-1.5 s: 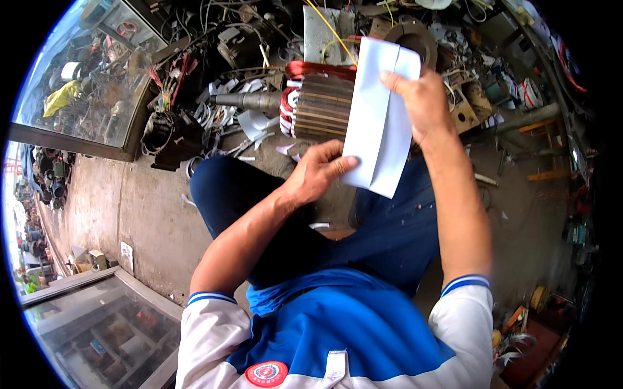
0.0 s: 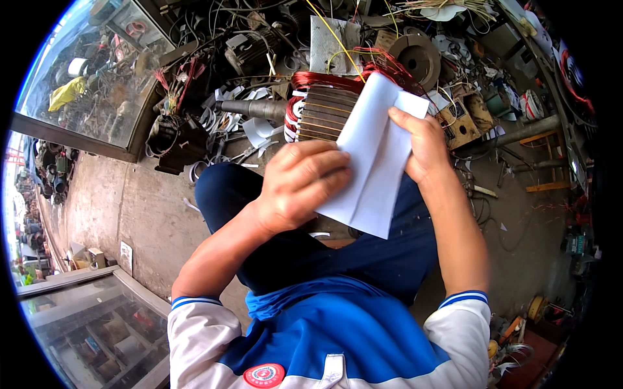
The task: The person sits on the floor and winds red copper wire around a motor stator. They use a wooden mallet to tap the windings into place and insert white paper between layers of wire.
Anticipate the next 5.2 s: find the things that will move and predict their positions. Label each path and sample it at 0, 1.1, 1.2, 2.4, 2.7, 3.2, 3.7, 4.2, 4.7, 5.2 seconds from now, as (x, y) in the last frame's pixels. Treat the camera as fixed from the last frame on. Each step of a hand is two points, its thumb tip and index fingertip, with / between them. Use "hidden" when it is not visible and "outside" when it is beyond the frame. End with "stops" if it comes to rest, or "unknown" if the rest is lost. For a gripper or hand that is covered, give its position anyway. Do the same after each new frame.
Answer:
white insulation paper: (375, 156) (401, 50) (350, 44) (284, 94) (283, 105) (282, 107) (280, 107) (323, 119) (335, 121) (336, 119)
left hand: (333, 184)/(343, 170) (376, 139)/(387, 101) (366, 89)/(346, 55) (286, 97)/(288, 93) (283, 105)/(283, 103) (283, 109)/(282, 109) (276, 109)/(276, 107) (288, 114)/(287, 112) (297, 122)/(303, 110) (299, 113)/(299, 110)
right hand: (396, 107)/(388, 98) (421, 87)/(413, 66) (409, 65)/(398, 46) (321, 104)/(321, 102) (319, 110)/(318, 107) (318, 116)/(315, 111) (318, 118)/(313, 114) (366, 128)/(361, 122) (377, 131)/(372, 124) (376, 132)/(373, 125)

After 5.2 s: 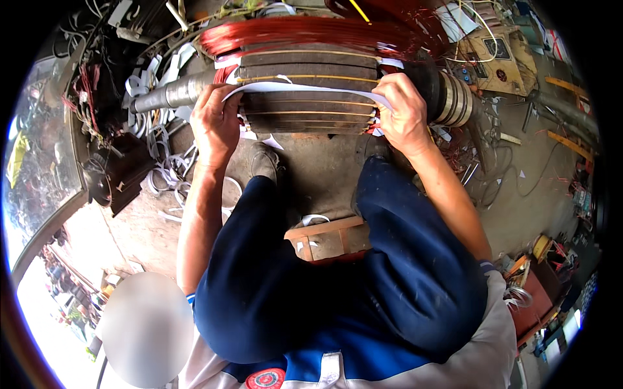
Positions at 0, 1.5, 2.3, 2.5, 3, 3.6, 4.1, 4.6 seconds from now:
white insulation paper: (307, 88) (316, 76) (301, 82) (303, 83) stops
left hand: (238, 95)/(236, 89) (234, 99)/(238, 79) (248, 183)/(244, 170) (237, 174)/(235, 167) (224, 172)/(219, 166) (213, 182)/(208, 171) (219, 178)/(215, 168) (238, 180)/(220, 172)
right hand: (382, 100)/(378, 90) (374, 86)/(373, 79) (371, 70)/(379, 68) stops

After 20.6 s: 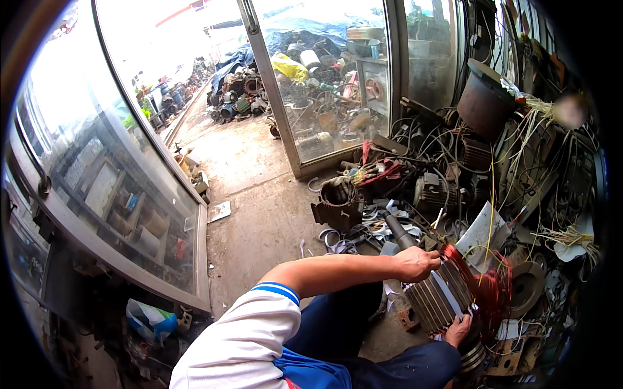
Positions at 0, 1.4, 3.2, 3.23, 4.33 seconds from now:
left hand: (426, 271)/(434, 266) (419, 278)/(419, 275) (423, 275)/(428, 272) (423, 277)/(428, 272) (435, 308)/(455, 301)
right hand: (458, 318)/(462, 318) (456, 322)/(459, 320) (452, 323)/(458, 320) (452, 322)/(458, 320) (469, 321)/(480, 315)

